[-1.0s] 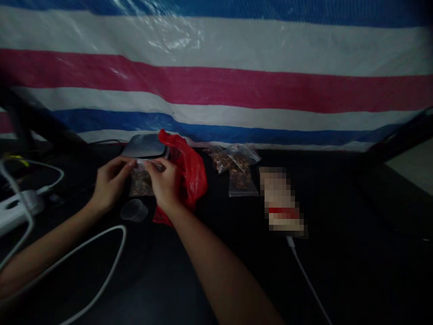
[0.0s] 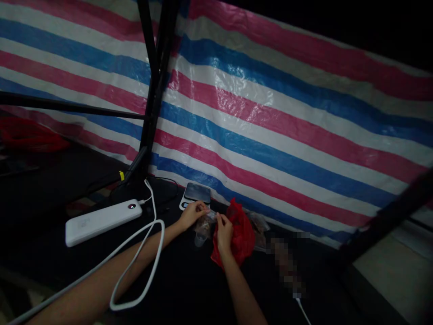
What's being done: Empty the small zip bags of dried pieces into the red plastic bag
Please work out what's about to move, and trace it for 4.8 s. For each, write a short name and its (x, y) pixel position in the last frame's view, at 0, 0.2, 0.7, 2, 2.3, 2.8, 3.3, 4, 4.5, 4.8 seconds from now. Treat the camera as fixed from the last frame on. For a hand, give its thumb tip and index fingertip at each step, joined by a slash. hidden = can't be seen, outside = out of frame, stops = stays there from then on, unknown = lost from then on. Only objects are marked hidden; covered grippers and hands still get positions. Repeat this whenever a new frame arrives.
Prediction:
small clear zip bag of dried pieces: (206, 225) (203, 228) (207, 228) (267, 229) (264, 232) stops
red plastic bag: (239, 235) (239, 235) (239, 235) (239, 235) (239, 235) (239, 235) (239, 235) (239, 235) (231, 235) (228, 236)
left hand: (208, 209)/(207, 211) (209, 214)/(208, 217) (210, 215)/(208, 220) (209, 209)/(210, 206) (207, 207)/(208, 199) (182, 183)/(168, 169) (182, 187)/(187, 183) (202, 210)/(208, 215) (216, 226)/(221, 223) (216, 232)/(217, 233)
right hand: (218, 213)/(213, 216) (214, 215)/(211, 218) (214, 215)/(212, 220) (274, 232)/(279, 232) (275, 236)/(285, 235) (266, 226)/(269, 220) (265, 226)/(267, 217) (264, 225)/(264, 221) (254, 221)/(252, 217) (240, 219)/(239, 212)

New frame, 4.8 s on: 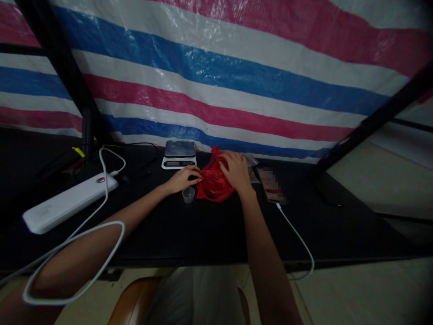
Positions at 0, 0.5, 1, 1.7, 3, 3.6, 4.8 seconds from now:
red plastic bag: (215, 180) (216, 183) (243, 206) (235, 206) (230, 210) (226, 205) (206, 205)
left hand: (202, 180)/(205, 180) (198, 167)/(202, 167) (216, 210)/(224, 207) (232, 220)/(234, 209) (223, 215)/(224, 201) (214, 213)/(219, 196) unknown
right hand: (224, 162)/(223, 156) (223, 170)/(224, 170) (259, 206)/(263, 201) (250, 209)/(249, 204) (249, 216)/(236, 200) (247, 216)/(230, 194) (216, 184)/(205, 166)

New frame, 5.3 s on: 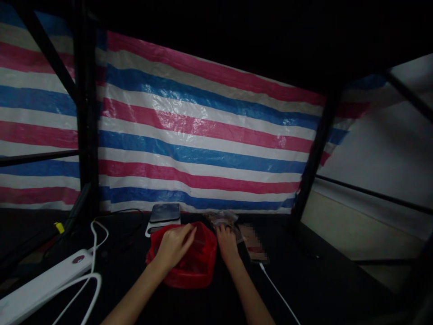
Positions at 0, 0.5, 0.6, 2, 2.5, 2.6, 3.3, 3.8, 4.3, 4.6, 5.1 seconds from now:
small clear zip bag of dried pieces: (224, 226) (197, 222) (195, 221) (182, 230) (187, 232) (186, 231) (182, 229) (184, 228) (178, 229) stops
left hand: (193, 233)/(194, 235) (189, 234)/(191, 234) (186, 232)/(189, 231) (186, 234)/(185, 237) (194, 238)/(196, 237) (192, 238)/(195, 238) (186, 238)/(185, 243) (182, 239)/(180, 243) (184, 236)/(184, 239) (185, 235)/(185, 242) (181, 235)/(183, 239)
right hand: (223, 235)/(217, 228) (205, 216)/(196, 209) (202, 215)/(193, 210) (186, 233)/(185, 223) (193, 230)/(191, 231) (193, 231)/(190, 231) (188, 232)/(187, 231) (186, 233)/(185, 234) (187, 231)/(186, 232) (188, 231)/(186, 232) (185, 233)/(185, 232)

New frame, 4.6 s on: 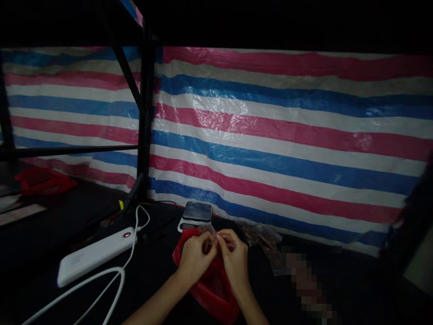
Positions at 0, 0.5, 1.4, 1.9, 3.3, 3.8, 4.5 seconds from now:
small clear zip bag of dried pieces: (208, 233) (206, 233) (223, 241) (213, 230) (221, 244) (223, 239) (221, 242)
left hand: (215, 240)/(214, 247) (211, 238)/(213, 244) (210, 234)/(212, 236) (212, 230)/(216, 223) (218, 248)/(217, 237) (218, 252)/(217, 243) (215, 247)/(213, 248)
right hand: (219, 236)/(216, 237) (215, 237)/(215, 236) (227, 237)/(222, 236) (226, 245)/(222, 231) (229, 233)/(225, 229) (233, 228)/(229, 225) (227, 233)/(225, 232)

